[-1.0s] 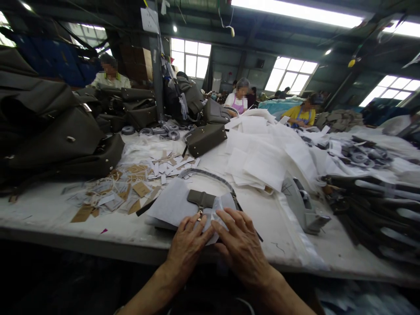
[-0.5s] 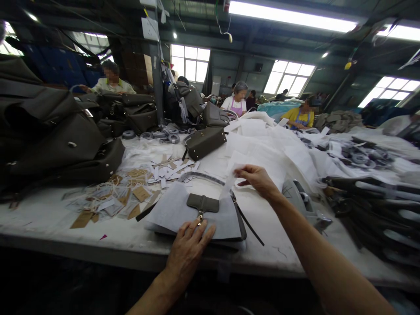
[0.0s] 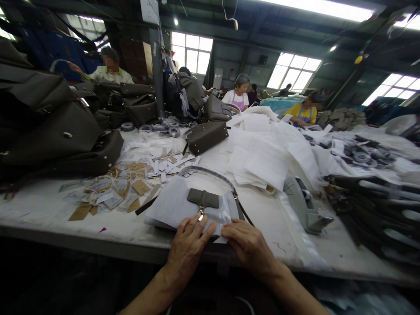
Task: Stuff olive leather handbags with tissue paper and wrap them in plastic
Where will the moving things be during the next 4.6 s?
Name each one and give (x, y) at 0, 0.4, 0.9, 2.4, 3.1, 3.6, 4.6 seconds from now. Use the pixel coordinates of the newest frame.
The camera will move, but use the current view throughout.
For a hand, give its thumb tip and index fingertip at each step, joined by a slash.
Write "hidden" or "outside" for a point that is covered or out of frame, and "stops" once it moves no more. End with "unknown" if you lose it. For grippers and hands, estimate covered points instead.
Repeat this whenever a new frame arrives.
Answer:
clear plastic strip: (223, 219) (225, 224) (228, 233) (227, 239) (222, 248) (226, 221) (227, 217)
left hand: (206, 234)/(216, 224) (213, 236)/(221, 226) (214, 241)/(226, 232) (218, 239)/(224, 239) (216, 236)/(223, 239) (221, 235)/(219, 238) (226, 246)/(231, 236)
right hand: (230, 236)/(221, 238) (230, 242)/(222, 238) (243, 274)/(234, 270) (236, 259)/(223, 259) (231, 284)/(219, 292) (221, 219)/(223, 226) (240, 206)/(241, 210)

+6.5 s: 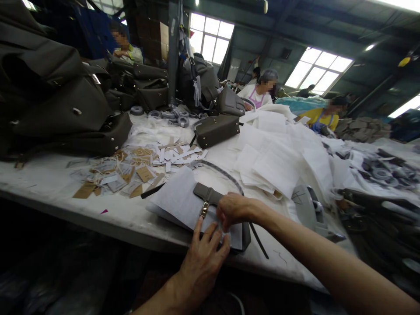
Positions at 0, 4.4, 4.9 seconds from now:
clear plastic strip: (226, 233) (250, 213) (250, 213)

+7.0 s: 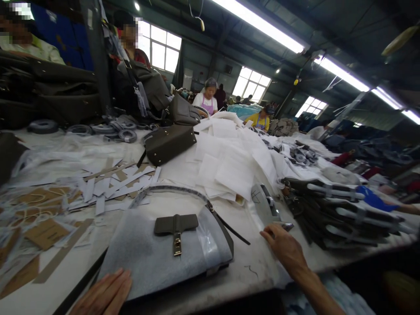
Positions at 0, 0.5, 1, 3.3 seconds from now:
olive handbag with gold clasp and white sheet over its flap: (167, 249) (167, 249) (167, 249) (164, 218)
clear plastic strip: (209, 248) (209, 248) (209, 248) (190, 204)
clear plastic strip: hidden (281, 264) hidden (99, 293)
right hand: (263, 231)/(264, 234) (272, 235)/(270, 237) unknown

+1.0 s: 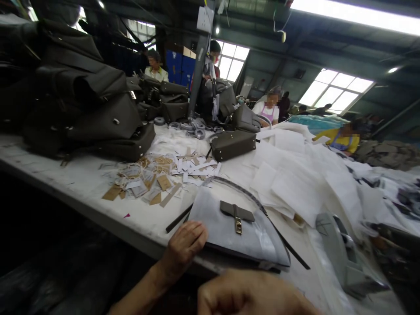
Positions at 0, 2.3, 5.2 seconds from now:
olive handbag with gold clasp and white sheet over its flap: (235, 224) (234, 198) (259, 227)
clear plastic strip: (264, 242) (253, 198) (290, 248)
clear plastic strip: hidden (197, 224) (224, 251)
left hand: (198, 240)/(209, 234) (185, 213)/(192, 199) (220, 239)/(229, 234)

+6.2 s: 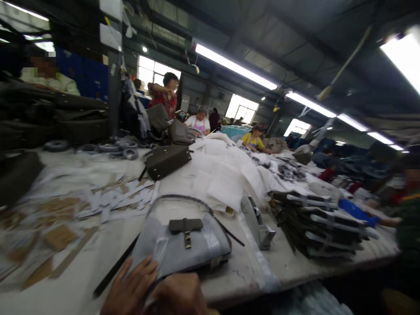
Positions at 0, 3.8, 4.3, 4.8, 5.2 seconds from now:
clear plastic strip: (159, 254) hidden hidden (165, 245) (152, 251)
right hand: (164, 293)/(151, 296) (267, 210)/(267, 211) (274, 229)/(272, 230) (253, 239)/(259, 246) (166, 255)/(165, 254)

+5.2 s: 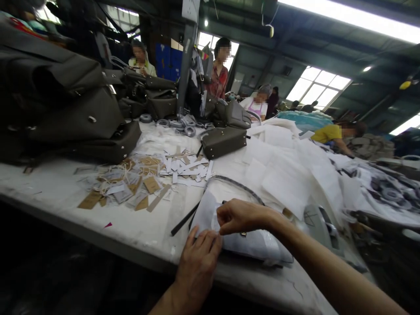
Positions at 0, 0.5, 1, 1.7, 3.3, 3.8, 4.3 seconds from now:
clear plastic strip: (211, 223) hidden hidden (215, 211) (217, 217) stops
left hand: (213, 248)/(224, 238) (213, 244)/(224, 235) (210, 246)/(224, 236) (211, 246)/(224, 237) (203, 212)/(211, 209) (191, 168)/(191, 162) (189, 164)/(186, 161)
right hand: (224, 232)/(224, 231) (217, 228)/(216, 218) (219, 228)/(215, 215) (219, 199)/(220, 191) (215, 230)/(214, 214) unknown

